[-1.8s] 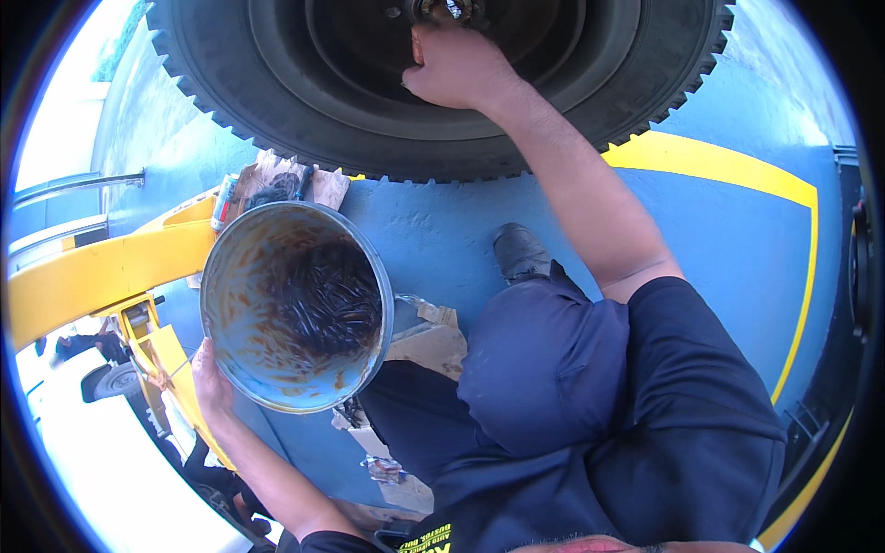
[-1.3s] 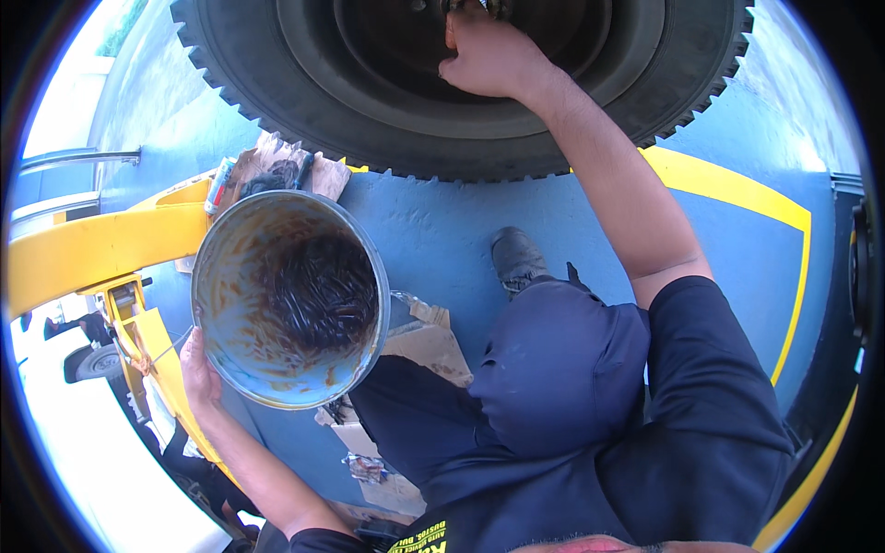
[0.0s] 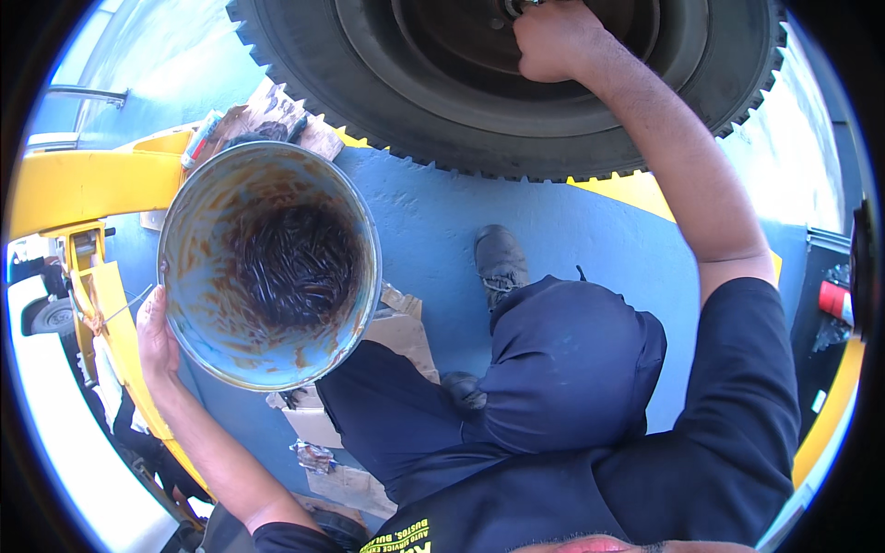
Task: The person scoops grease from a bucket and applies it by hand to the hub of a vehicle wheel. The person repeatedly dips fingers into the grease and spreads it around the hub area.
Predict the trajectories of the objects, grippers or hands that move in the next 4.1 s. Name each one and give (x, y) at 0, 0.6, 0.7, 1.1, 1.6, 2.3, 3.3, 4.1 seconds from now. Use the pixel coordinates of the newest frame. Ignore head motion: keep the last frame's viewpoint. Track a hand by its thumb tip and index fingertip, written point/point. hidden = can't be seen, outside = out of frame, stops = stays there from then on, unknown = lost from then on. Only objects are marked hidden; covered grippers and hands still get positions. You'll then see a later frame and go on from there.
light blue grease bucket: (272, 265) (273, 268) (276, 264) (298, 259) (310, 334) (343, 325) (302, 271) (301, 275)
left hand: (156, 289)/(170, 282) (159, 292)/(175, 285) (160, 291)/(175, 283) (182, 279)/(191, 267) (262, 298)/(263, 283) (307, 310)/(266, 281) (188, 294)/(195, 284) (186, 298)/(194, 284)
right hand: (540, 62)/(545, 49) (579, 72)/(566, 53) (582, 87)/(567, 65) (510, 170)/(456, 158) (358, 251)/(354, 247) (371, 280)/(367, 278) (596, 77)/(567, 36) outside

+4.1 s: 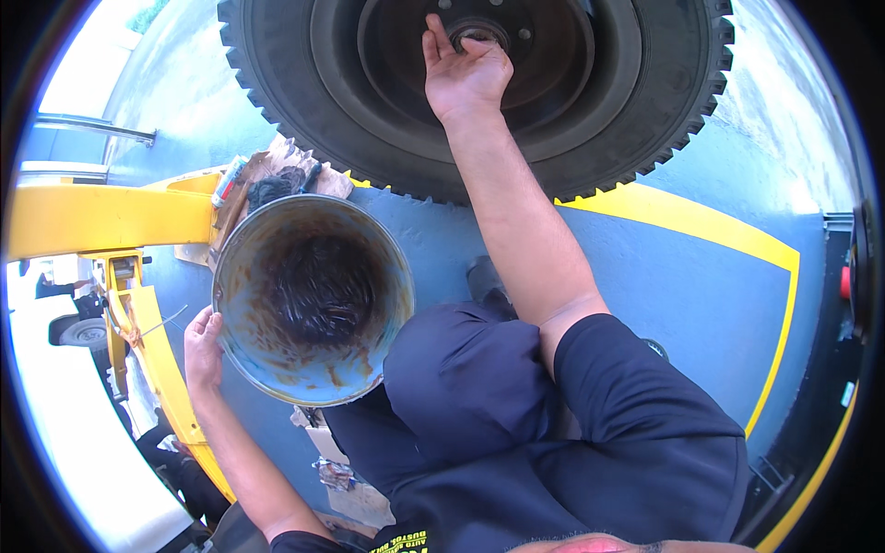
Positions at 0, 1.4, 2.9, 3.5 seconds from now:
light blue grease bucket: (314, 299) (313, 295) (290, 300) (291, 308)
left hand: (217, 313)/(224, 303) (214, 308)/(224, 299) (200, 319)/(217, 309) (202, 328)/(219, 319)
right hand: (467, 41)/(469, 32) (468, 44)/(469, 33) (526, 92)/(494, 45) (521, 60)/(494, 44)

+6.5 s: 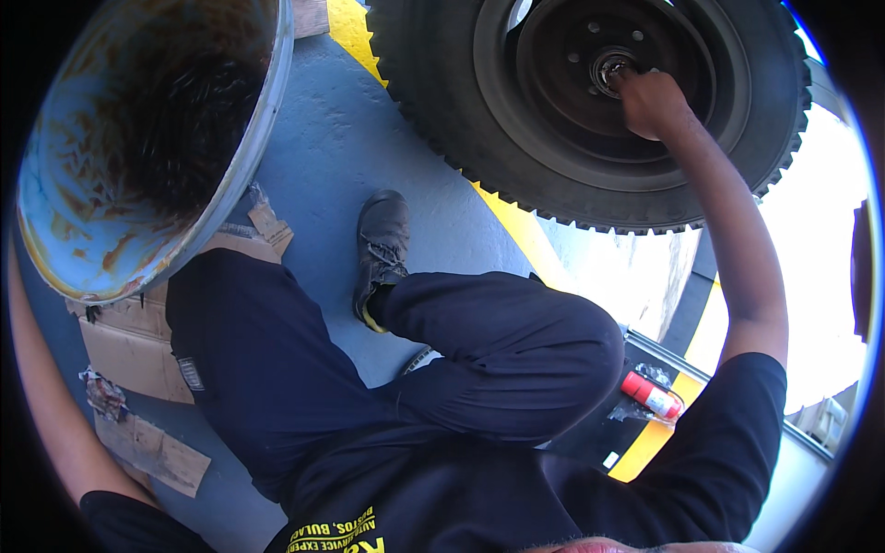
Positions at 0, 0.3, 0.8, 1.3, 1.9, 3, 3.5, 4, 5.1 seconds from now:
light blue grease bucket: hidden hidden (139, 122) (192, 95) (224, 98) (201, 108) (199, 114) stops
right hand: (640, 102)/(619, 82) (655, 106)/(625, 78) (639, 158)/(624, 103) (601, 183)/(570, 35) (467, 186)/(383, 184) (497, 211)/(414, 113) (535, 164)/(417, 96) (484, 144)/(360, 15) (548, 108)/(423, 1)

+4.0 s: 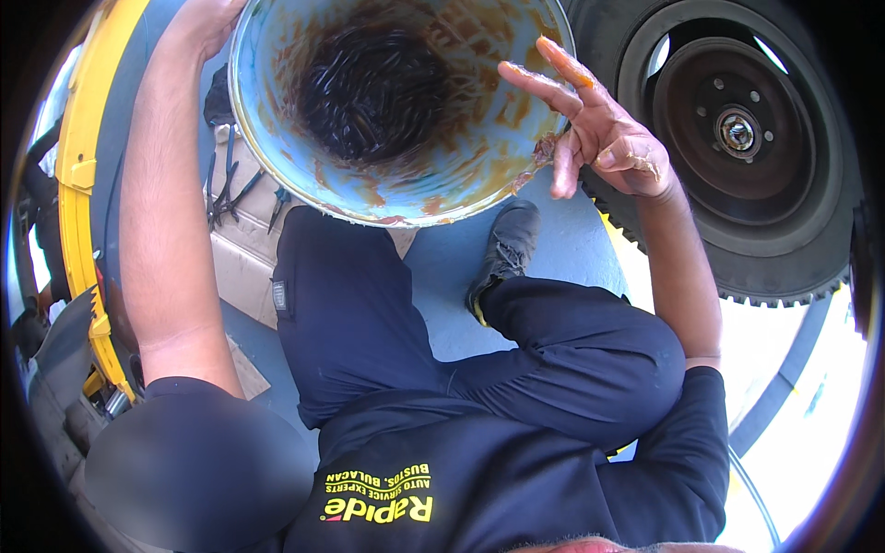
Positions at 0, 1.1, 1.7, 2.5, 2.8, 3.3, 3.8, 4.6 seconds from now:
light blue grease bucket: (396, 88) (396, 90) (396, 94) (399, 89) (392, 96) (392, 95) (395, 98) (399, 106)
right hand: (621, 170)/(539, 48) (670, 152)/(587, 49) (709, 191)/(639, 108) (621, 186)/(604, 166) (626, 218)/(600, 173) (639, 192)/(546, 128) (616, 146)/(549, 94) (653, 181)/(598, 115)

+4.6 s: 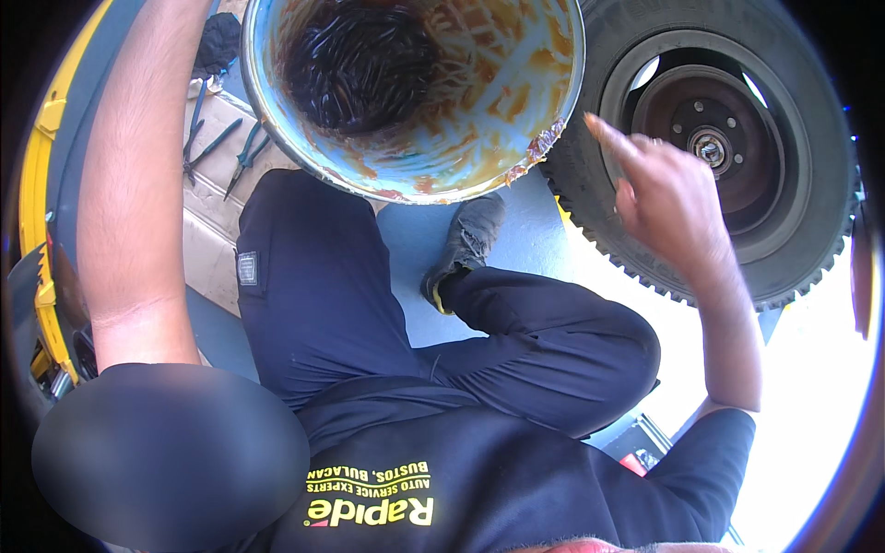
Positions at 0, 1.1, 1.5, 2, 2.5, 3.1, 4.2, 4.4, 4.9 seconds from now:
light blue grease bucket: (401, 72) (403, 56) (318, 40) (307, 39) (303, 42) stops
right hand: (636, 183)/(596, 115) (608, 257)/(515, 182) (708, 231)/(709, 164) (711, 186)/(724, 176) (719, 160)/(724, 145) (724, 185)/(730, 177) (711, 172)/(722, 158) (693, 147)/(704, 137) (677, 139)/(698, 140)

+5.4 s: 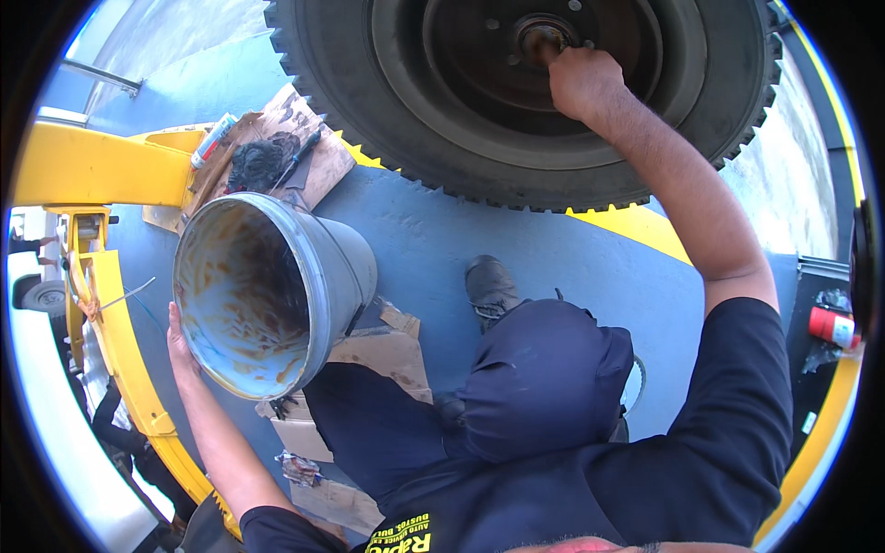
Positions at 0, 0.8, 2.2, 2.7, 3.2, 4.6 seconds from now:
right hand: (568, 80)/(553, 51) (570, 85)/(559, 58) (598, 30)/(580, 22) (556, 76)/(557, 78) (501, 40)/(498, 32) (555, 134)/(538, 71)

